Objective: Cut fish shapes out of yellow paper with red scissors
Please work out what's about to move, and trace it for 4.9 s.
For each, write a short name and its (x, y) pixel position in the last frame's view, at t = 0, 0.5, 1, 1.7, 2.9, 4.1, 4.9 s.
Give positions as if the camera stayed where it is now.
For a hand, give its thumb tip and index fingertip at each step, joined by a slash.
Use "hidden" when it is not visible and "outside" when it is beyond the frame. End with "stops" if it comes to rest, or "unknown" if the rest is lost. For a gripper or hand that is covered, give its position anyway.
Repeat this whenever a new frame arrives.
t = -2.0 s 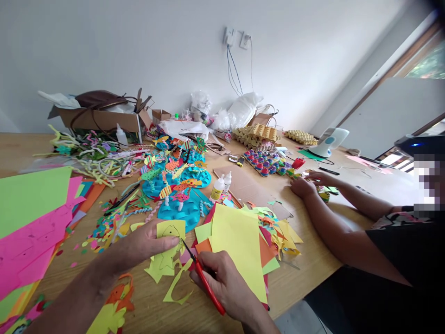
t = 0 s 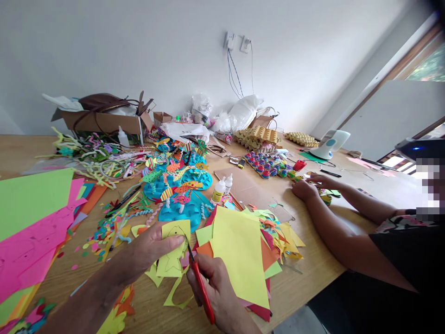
small yellow paper with fish outlines: (175, 243) (174, 246) (173, 247) (172, 248) (175, 246) (177, 250) (176, 255)
left hand: (185, 238)/(190, 237) (187, 242)/(191, 236) (186, 242)/(190, 240) (184, 241)/(186, 248) (185, 238)/(188, 248) (191, 240)/(190, 250) (189, 248)/(188, 259)

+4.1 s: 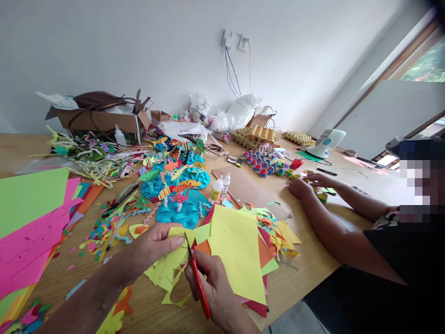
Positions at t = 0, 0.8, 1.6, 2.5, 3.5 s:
red-handled scissors: (195, 273) (199, 274) (206, 276) (198, 253) (200, 254)
small yellow paper with fish outlines: (175, 249) (173, 254) (173, 261) (173, 220) (172, 223)
left hand: (188, 239)/(187, 249) (186, 247)/(185, 257) (190, 254)/(192, 261) (188, 224)/(182, 242) (189, 218)/(180, 235)
right hand: (182, 266)/(194, 284) (186, 271)/(199, 287) (196, 273)/(214, 285) (186, 240)/(191, 261) (188, 242)/(192, 261)

